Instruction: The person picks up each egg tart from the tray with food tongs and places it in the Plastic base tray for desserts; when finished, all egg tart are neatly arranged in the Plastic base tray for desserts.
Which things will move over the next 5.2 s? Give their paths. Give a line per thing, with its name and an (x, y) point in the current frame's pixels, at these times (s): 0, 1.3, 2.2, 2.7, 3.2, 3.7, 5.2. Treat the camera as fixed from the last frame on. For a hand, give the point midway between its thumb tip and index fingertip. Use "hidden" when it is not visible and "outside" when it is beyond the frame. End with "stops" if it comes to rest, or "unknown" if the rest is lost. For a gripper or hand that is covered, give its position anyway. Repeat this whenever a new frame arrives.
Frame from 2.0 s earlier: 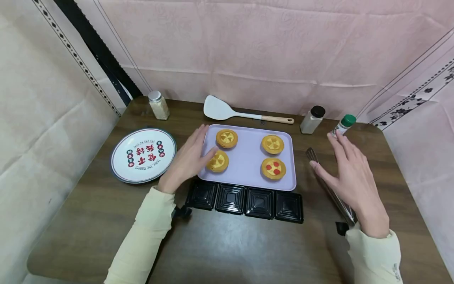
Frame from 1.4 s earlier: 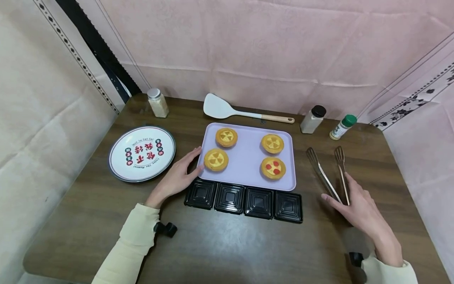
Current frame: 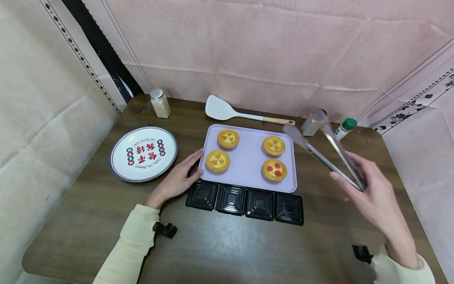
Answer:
metal food tongs: (330, 154) (249, 147) (240, 192) (236, 198) (236, 198) (256, 177) (297, 159)
yellow egg tart: (228, 139) (228, 139) (204, 183) (203, 192) stops
right hand: (337, 165) (258, 154) (255, 196) (249, 202) (249, 202) (270, 186) (306, 166)

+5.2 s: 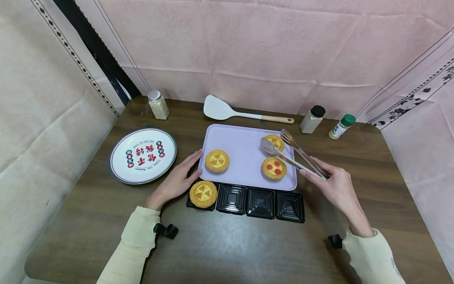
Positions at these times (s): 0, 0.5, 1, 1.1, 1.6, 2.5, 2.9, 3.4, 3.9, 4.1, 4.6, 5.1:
metal food tongs: (297, 157) (295, 158) (295, 157) (295, 157) (296, 155) (268, 203) (267, 204) (266, 204) (256, 171) (247, 167) stops
yellow egg tart: (273, 144) (273, 144) (273, 144) (273, 144) (272, 137) (232, 193) (231, 197) stops
right hand: (306, 164) (304, 165) (304, 166) (303, 166) (306, 163) (282, 206) (281, 209) (281, 208) (267, 181) (258, 175) stops

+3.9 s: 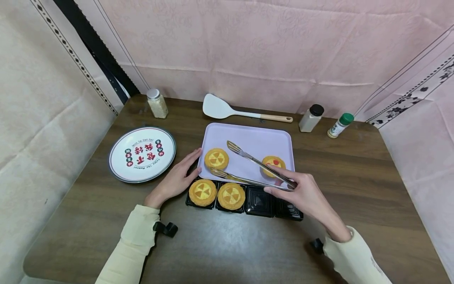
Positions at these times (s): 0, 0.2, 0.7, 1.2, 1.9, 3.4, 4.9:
metal food tongs: (255, 170) (246, 166) (242, 167) (243, 167) (252, 163) (299, 213) (304, 183)
yellow egg tart: (216, 159) (216, 159) (216, 160) (217, 160) (221, 154) (260, 198) (260, 199)
right hand: (267, 179) (257, 174) (253, 173) (255, 174) (265, 172) (314, 220) (314, 190)

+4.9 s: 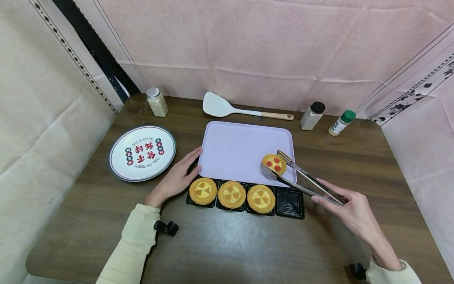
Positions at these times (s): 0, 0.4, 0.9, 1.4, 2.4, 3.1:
metal food tongs: (305, 181) (305, 181) (314, 180) (338, 213) (363, 179) (343, 170)
egg tart with red topping: (274, 165) (274, 165) (279, 161) (295, 191) (291, 198) (291, 198)
right hand: (315, 189) (316, 189) (326, 191) (352, 223) (375, 195) (353, 181)

